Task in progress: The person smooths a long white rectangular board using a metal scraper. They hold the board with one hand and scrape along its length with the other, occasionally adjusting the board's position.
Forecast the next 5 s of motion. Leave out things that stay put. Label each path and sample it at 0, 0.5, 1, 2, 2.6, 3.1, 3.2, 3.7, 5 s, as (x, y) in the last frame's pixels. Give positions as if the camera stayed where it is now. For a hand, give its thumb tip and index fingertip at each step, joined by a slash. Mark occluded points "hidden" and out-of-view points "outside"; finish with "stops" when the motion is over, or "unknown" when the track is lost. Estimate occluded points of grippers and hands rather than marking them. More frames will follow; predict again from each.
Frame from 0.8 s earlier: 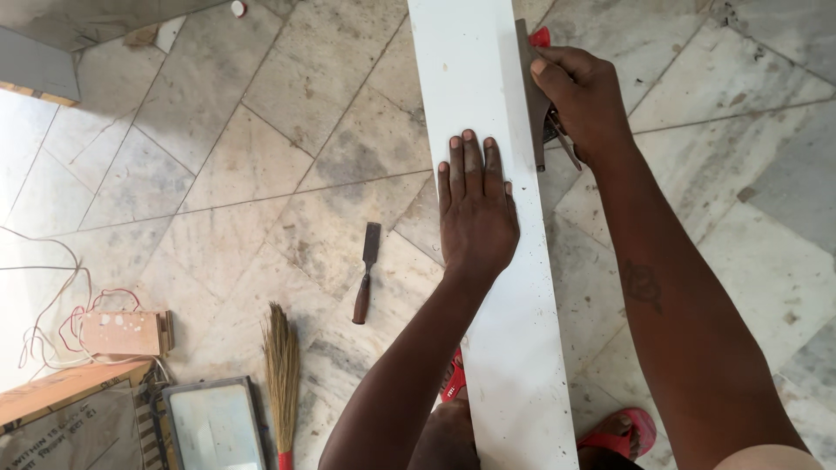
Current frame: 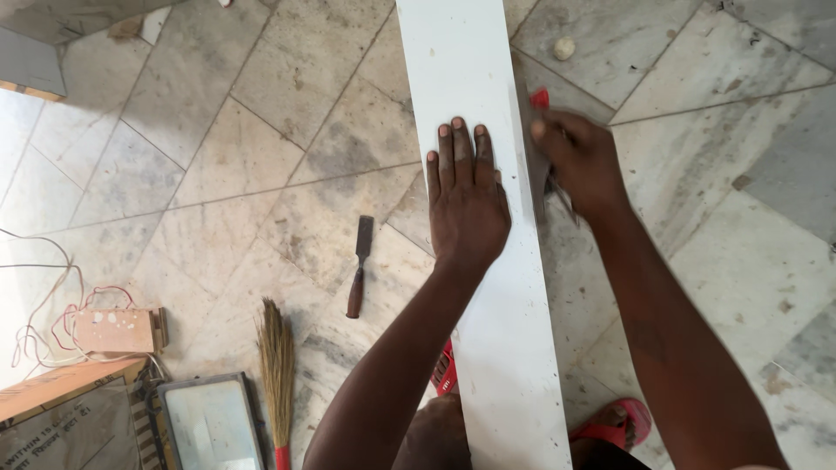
metal hand plane with red knob: (541, 157) (548, 211) (545, 198) (555, 259) (551, 212) (559, 294) (551, 237) (582, 125) (690, 458)
left hand: (494, 177)/(476, 129) (495, 176)/(477, 129) (494, 177)/(475, 130) (494, 176)/(476, 129) (494, 175)/(477, 129) (494, 174)/(476, 128) (492, 178)/(476, 131) (501, 175)/(488, 130) (574, 465)/(572, 464)
right hand: (538, 133)/(537, 128) (548, 191)/(547, 180) (543, 169)/(543, 163) (553, 244)/(550, 230) (550, 193)/(548, 181) (556, 279)/(555, 266) (547, 216)/(549, 209) (602, 92)/(586, 116) (705, 434)/(682, 412)

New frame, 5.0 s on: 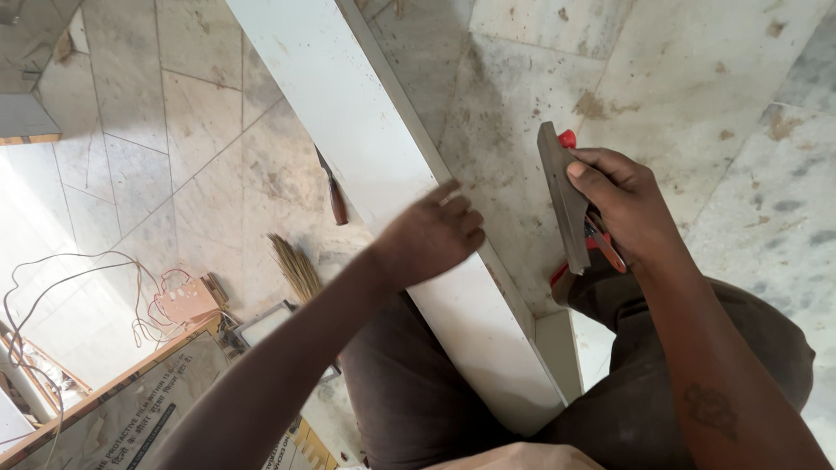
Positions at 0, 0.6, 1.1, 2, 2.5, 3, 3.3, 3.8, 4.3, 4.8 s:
metal hand plane with red knob: (573, 198) (523, 258) (489, 258) (449, 182) (435, 157) outside (556, 182) (583, 168) (585, 166) (573, 168)
left hand: (459, 240)/(460, 241) (457, 282)/(459, 262) (374, 130)/(346, 95) (372, 130)/(348, 95) (372, 129)/(347, 93) (374, 130)/(358, 92) (407, 143)/(418, 131) (454, 237)/(468, 221) (533, 377)/(546, 363) (468, 275)/(485, 259)
right hand: (575, 168)/(563, 161) (512, 237)/(506, 219) (479, 246)/(472, 224) (442, 170)/(445, 155) (425, 145)/(425, 126) outside (547, 138)/(545, 138) (584, 133)/(576, 124) (585, 136)/(580, 128) (572, 140)/(568, 130)

